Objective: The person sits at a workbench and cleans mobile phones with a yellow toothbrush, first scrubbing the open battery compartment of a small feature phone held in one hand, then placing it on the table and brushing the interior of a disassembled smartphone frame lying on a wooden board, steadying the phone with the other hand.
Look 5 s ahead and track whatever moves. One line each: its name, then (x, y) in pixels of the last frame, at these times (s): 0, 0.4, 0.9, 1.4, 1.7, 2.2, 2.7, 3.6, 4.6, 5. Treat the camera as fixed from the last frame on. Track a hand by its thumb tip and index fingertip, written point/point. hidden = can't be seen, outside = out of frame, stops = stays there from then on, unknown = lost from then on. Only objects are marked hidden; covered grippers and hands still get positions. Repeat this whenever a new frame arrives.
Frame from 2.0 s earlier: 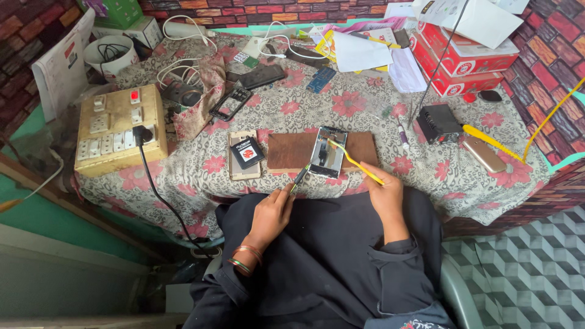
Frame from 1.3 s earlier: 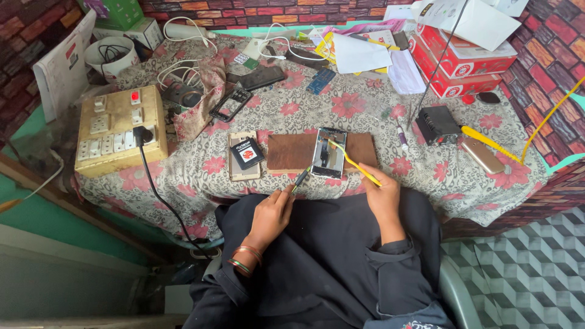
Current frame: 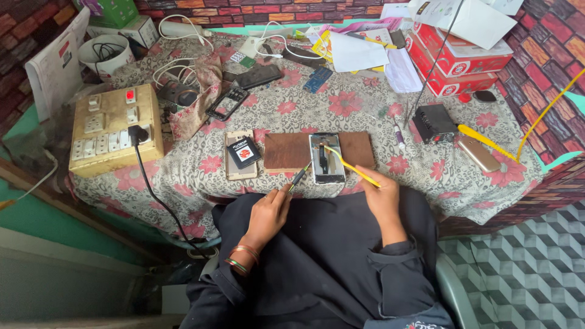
yellow toothbrush: (353, 168) (353, 166) (355, 165) (348, 156) (347, 151) (347, 149) (358, 152) (363, 161) (362, 192) (364, 186)
right hand: (360, 178)/(359, 166) (362, 175)/(362, 163) (363, 176)/(363, 163) (360, 167)/(358, 153) (361, 160)/(358, 147) (360, 160)/(356, 145) (365, 165)/(364, 151) (374, 172)/(374, 158) (376, 199)/(373, 186) (377, 197)/(375, 185)

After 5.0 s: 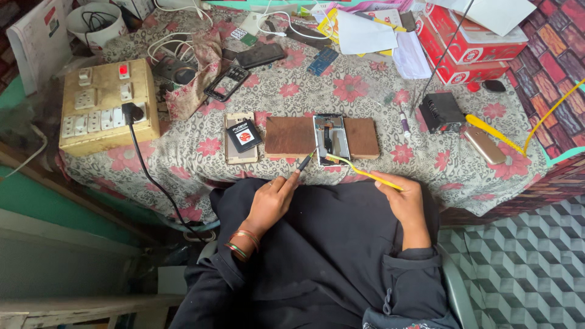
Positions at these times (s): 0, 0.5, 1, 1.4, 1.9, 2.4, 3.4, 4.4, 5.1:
yellow toothbrush: (364, 174) (364, 178) (362, 175) (369, 167) (365, 168) (371, 164) (394, 142) (387, 144) (387, 144)
right hand: (376, 185)/(375, 173) (374, 188)/(371, 176) (373, 185)/(370, 173) (377, 180)/(377, 167) (374, 180)/(374, 168) (378, 176)/(379, 164) (390, 161)/(394, 146) (380, 167)/(382, 156) (378, 168)/(379, 158)

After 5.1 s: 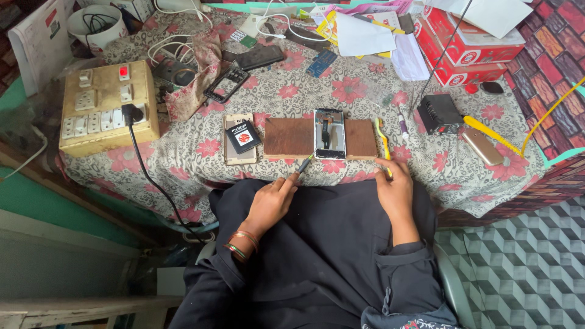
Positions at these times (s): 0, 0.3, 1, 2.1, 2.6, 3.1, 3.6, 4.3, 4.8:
yellow toothbrush: (386, 145) (386, 145) (386, 145) (386, 145) (386, 145) (380, 142) (349, 140) (352, 131) (349, 136)
right hand: (377, 170)/(377, 159) (377, 169)/(377, 160) (377, 170)/(377, 160) (375, 171)/(376, 161) (376, 171)/(376, 162) (390, 169)/(389, 154) (364, 163)/(364, 148) (358, 149)/(359, 136) (362, 154)/(363, 140)

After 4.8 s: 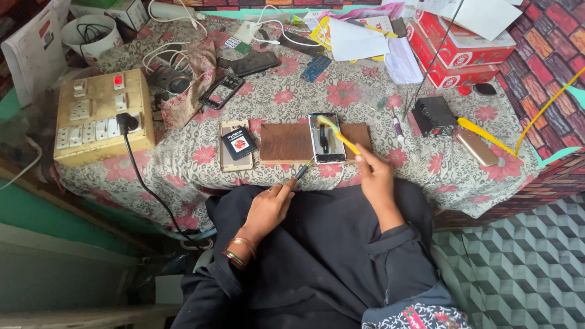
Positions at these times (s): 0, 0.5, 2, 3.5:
yellow toothbrush: (345, 140) (349, 166) (347, 134) (357, 170)
right hand: (358, 157)/(359, 143) (366, 188)/(367, 173) (357, 151)/(358, 138) (368, 195)/(369, 180)

